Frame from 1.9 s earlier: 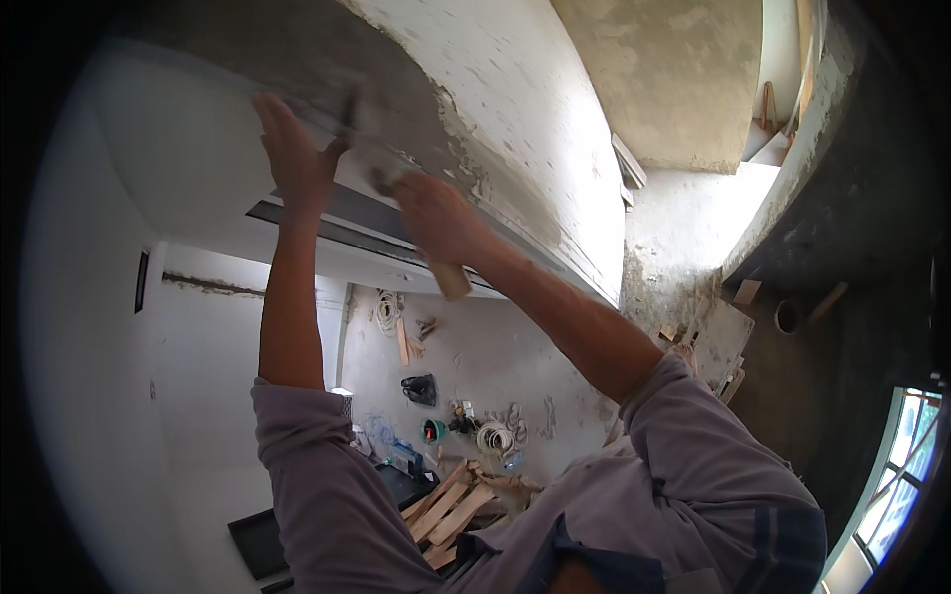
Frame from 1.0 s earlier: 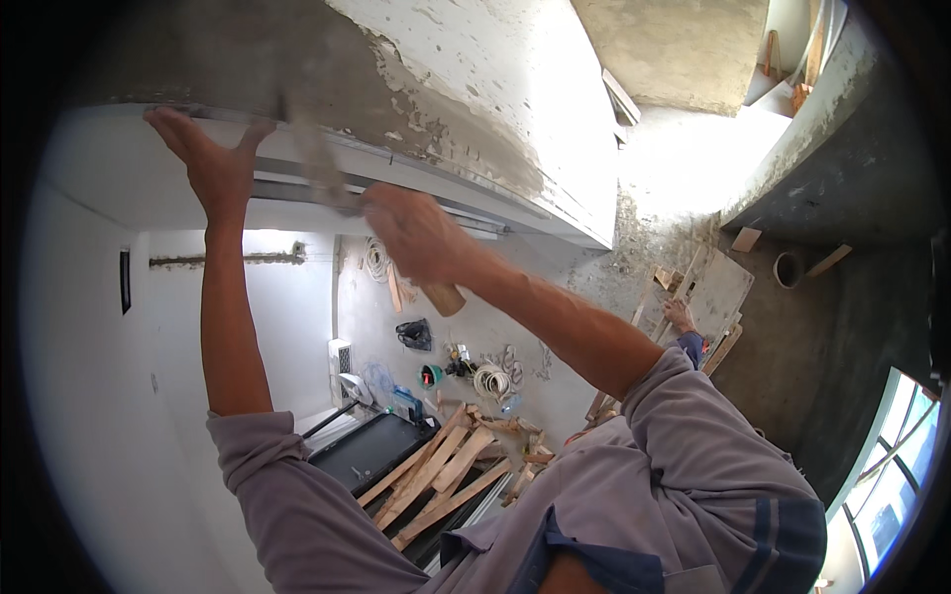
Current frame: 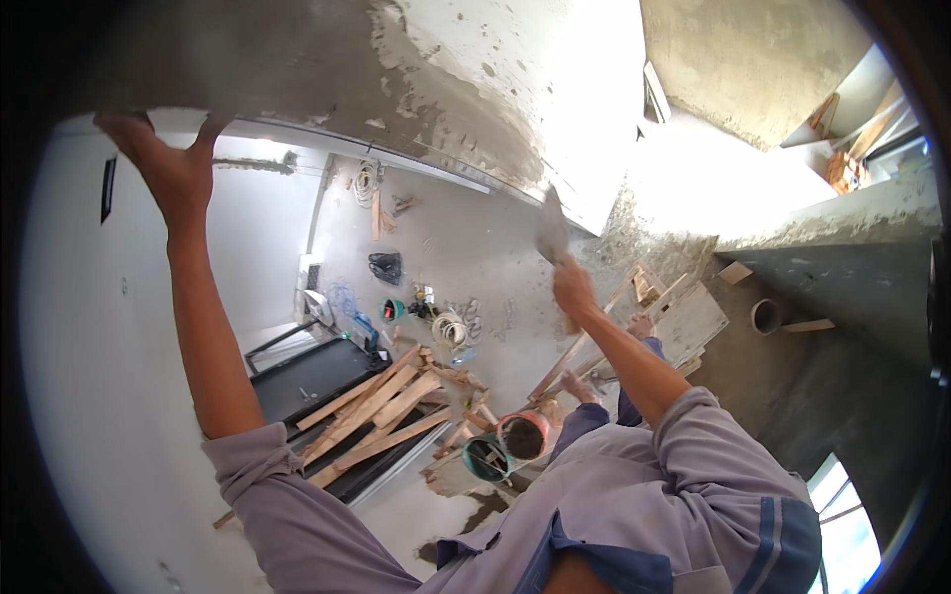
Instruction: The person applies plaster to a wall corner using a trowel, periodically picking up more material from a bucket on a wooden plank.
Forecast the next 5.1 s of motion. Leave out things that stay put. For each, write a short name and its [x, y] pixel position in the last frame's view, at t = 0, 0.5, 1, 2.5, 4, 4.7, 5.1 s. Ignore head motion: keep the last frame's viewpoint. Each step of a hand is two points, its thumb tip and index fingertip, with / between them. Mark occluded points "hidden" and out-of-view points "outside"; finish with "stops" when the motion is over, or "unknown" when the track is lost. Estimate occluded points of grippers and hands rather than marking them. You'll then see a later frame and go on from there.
pointed trowel with wooden handle: [554, 242] [600, 358] [523, 427] [546, 418] hidden hidden hidden
black rectangular plastering float: hidden hidden hidden [483, 453] [474, 385] hidden [429, 122]
left hand: [234, 105]/[114, 102] [501, 409]/[478, 380] [618, 455]/[599, 444] [514, 463]/[518, 463] [470, 413]/[486, 398] unknown
right hand: [556, 267]/[556, 262] [610, 350]/[612, 333] [544, 421]/[535, 414] [554, 418]/[554, 407] [468, 392]/[466, 379] unknown

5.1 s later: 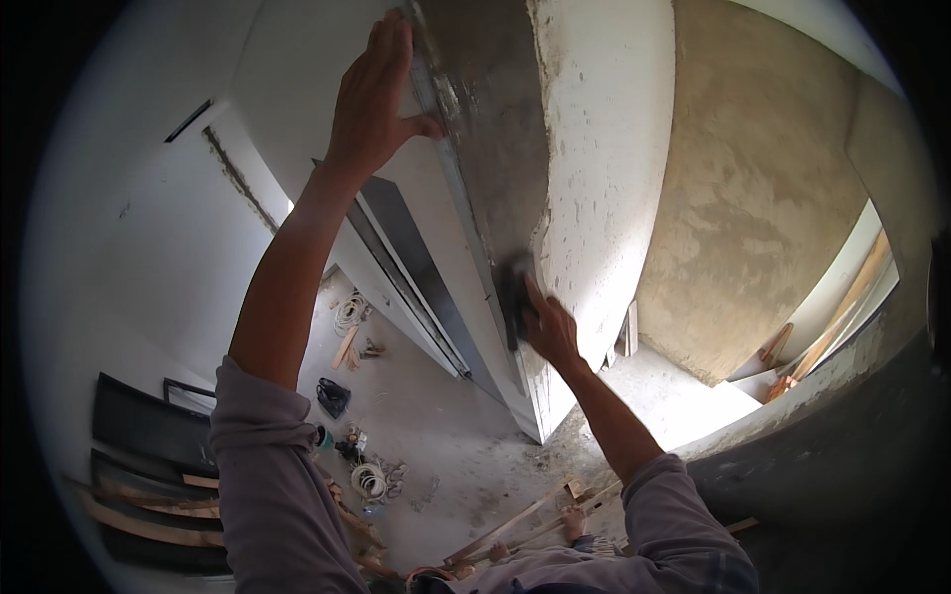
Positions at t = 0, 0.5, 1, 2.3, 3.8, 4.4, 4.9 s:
black rectangular plastering float: [514, 300] [457, 162] [514, 134] [528, 207] outside outside [497, 170]
left hand: [435, 116]/[408, 16] [443, 136]/[400, 18] [438, 120]/[406, 16] [428, 145]/[387, 35] [437, 139]/[398, 26] [438, 144]/[391, 32] [426, 145]/[376, 34]
right hand: [531, 318]/[530, 280] [483, 160]/[487, 110] [531, 139]/[551, 93] [548, 230]/[555, 185] outside outside [539, 157]/[503, 154]

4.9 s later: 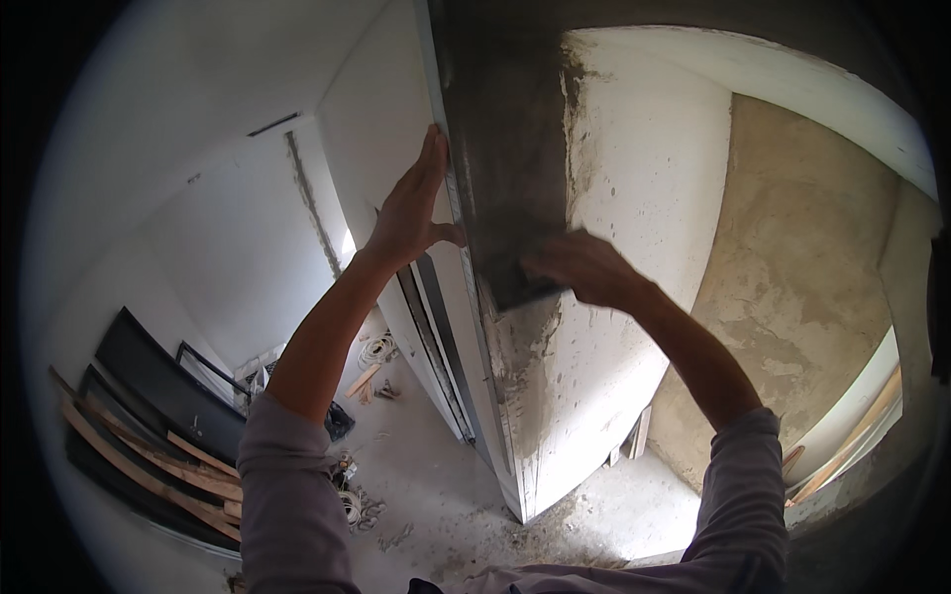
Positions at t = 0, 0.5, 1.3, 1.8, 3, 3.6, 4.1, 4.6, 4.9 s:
black rectangular plastering float: [523, 270] [531, 113] [569, 166] [555, 106] [526, 384] [497, 292] [527, 296] [513, 453] [498, 382]
left hand: [464, 237]/[436, 131] [468, 237]/[445, 131] [469, 239]/[446, 134] [467, 237]/[445, 135] [470, 229]/[451, 132] [459, 236]/[437, 129] [476, 226]/[461, 131] stops
right hand: [561, 267]/[528, 260] [550, 114]/[538, 64] [580, 157]/[581, 111] [559, 93]/[561, 55] [536, 392]/[534, 361] [514, 298]/[522, 259] [549, 272]/[579, 241] [518, 451]/[536, 441] [518, 379]/[539, 370]

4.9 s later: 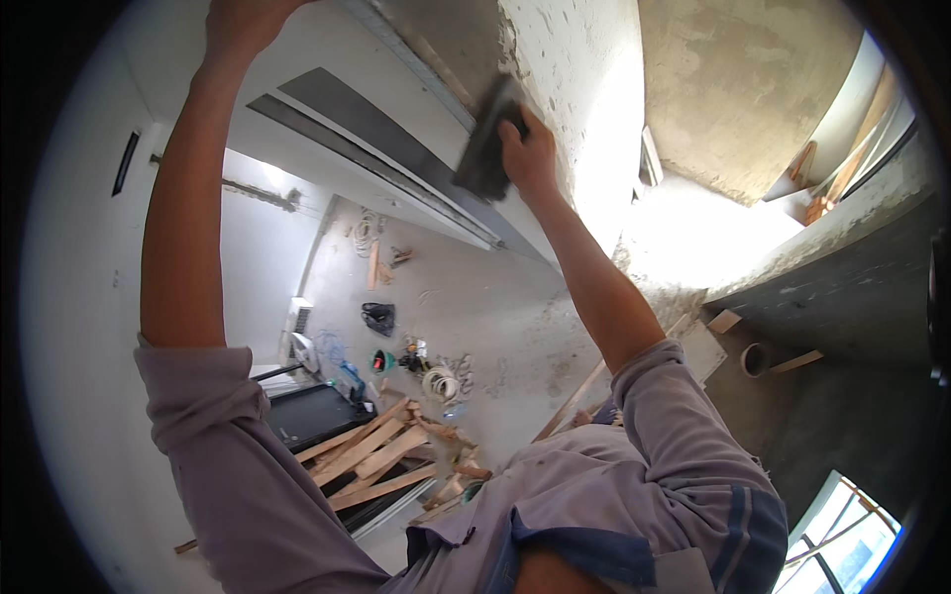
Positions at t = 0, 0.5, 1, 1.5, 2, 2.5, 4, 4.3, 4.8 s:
black rectangular plastering float: [489, 140] [497, 110] [500, 108] [508, 139] [498, 86] outside outside [504, 51] hidden
right hand: [510, 120]/[525, 101] [503, 103]/[510, 68] [509, 103]/[524, 71] [517, 133]/[530, 116] [520, 69]/[534, 58] outside unknown

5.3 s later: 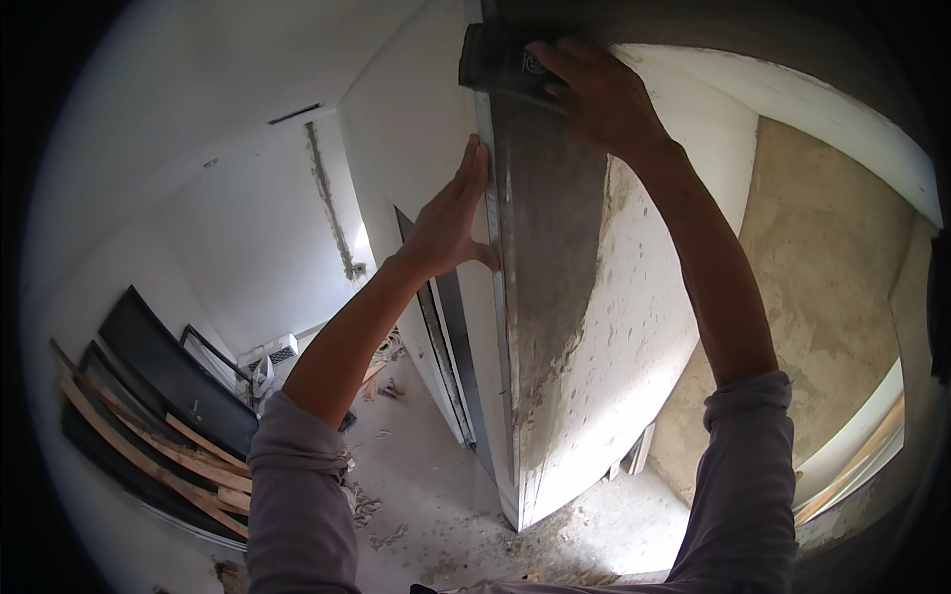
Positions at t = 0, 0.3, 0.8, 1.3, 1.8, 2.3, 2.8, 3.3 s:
black rectangular plastering float: [513, 65] [537, 269] [507, 114] [549, 386] [528, 319] [548, 457] [492, 516] [453, 505]
left hand: [494, 261]/[477, 140] [498, 263]/[472, 141] [494, 259]/[476, 142] [496, 253]/[474, 136] [491, 259]/[465, 132] [486, 258]/[467, 159] [376, 529]/[356, 494] outside
right hand: [553, 89]/[531, 48] [572, 286]/[545, 267] [556, 126]/[538, 87] [572, 397]/[551, 381] [549, 342]/[543, 326] [566, 450]/[549, 436] [508, 514]/[485, 509] [468, 509]/[466, 492]

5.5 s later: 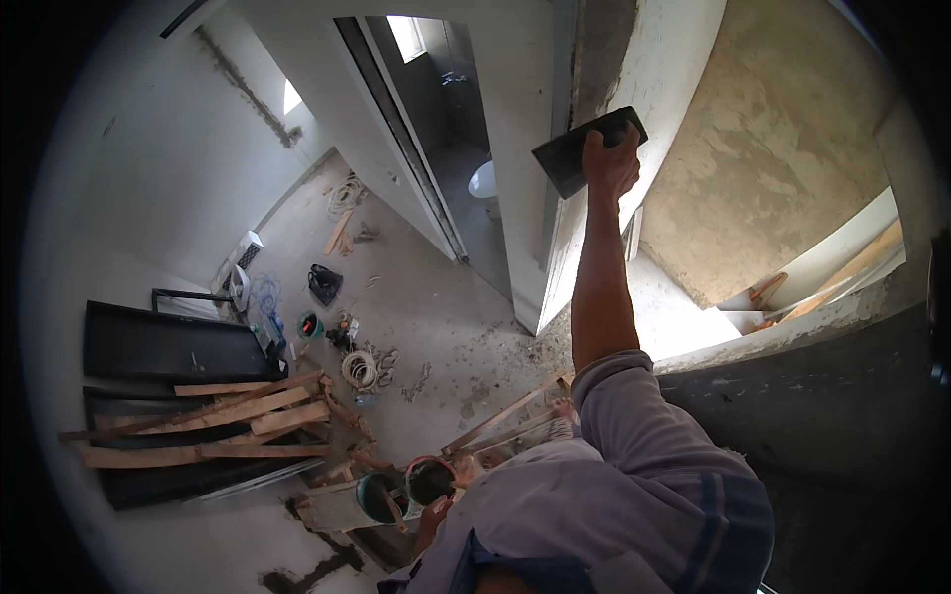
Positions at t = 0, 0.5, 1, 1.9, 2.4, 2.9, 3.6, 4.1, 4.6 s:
pointed trowel with wooden handle: [453, 486] [453, 486] [453, 486] [453, 486] [453, 486] [444, 482] [440, 498] [434, 508] [425, 507]
black rectangular plastering float: [587, 151] [536, 211] [606, 175] [530, 192] [446, 456] [480, 435] [458, 449] [467, 462] [461, 459]
right hand: [595, 134]/[626, 124] [552, 205]/[558, 195] [616, 171]/[600, 161] [534, 204]/[517, 204] [435, 456]/[438, 454] [472, 430]/[473, 429] [447, 442]/[452, 443] [468, 458]/[473, 464] [461, 457]/[465, 461]

